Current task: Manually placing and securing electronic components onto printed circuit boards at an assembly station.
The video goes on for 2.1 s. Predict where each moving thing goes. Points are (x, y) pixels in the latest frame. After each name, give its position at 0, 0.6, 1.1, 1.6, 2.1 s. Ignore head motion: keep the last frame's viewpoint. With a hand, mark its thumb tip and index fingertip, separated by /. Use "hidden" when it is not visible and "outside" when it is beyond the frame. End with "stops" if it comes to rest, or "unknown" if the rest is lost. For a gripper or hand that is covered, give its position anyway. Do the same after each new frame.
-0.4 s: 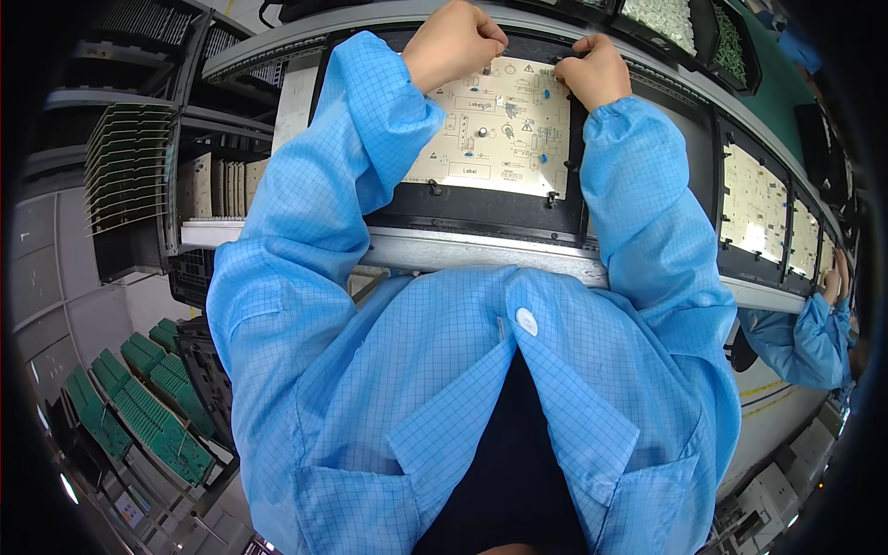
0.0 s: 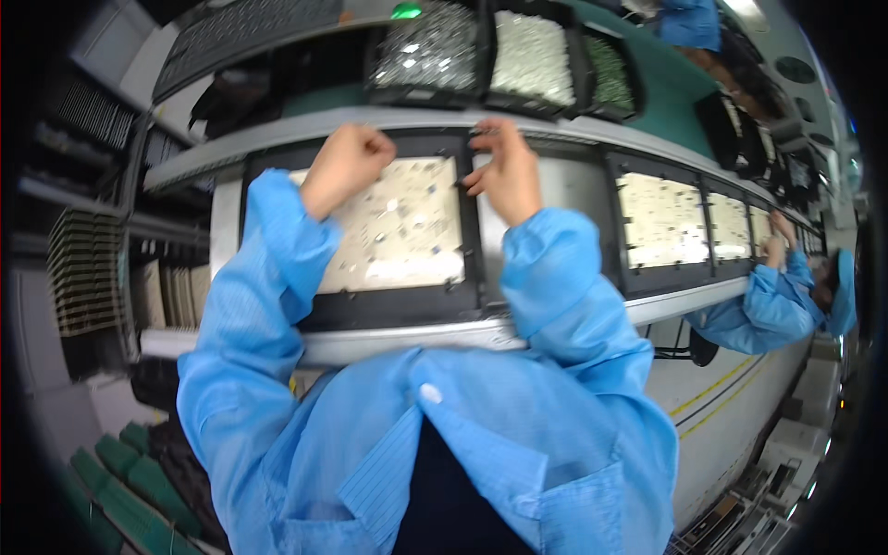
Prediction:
left hand: (391, 154)/(389, 154) (418, 154)/(420, 149) (425, 161)/(427, 158) (431, 160)/(429, 156) (430, 162)/(432, 145)
right hand: (493, 166)/(481, 125) (459, 195)/(452, 179) (458, 193)/(458, 188) (513, 163)/(512, 161) (502, 167)/(501, 162)

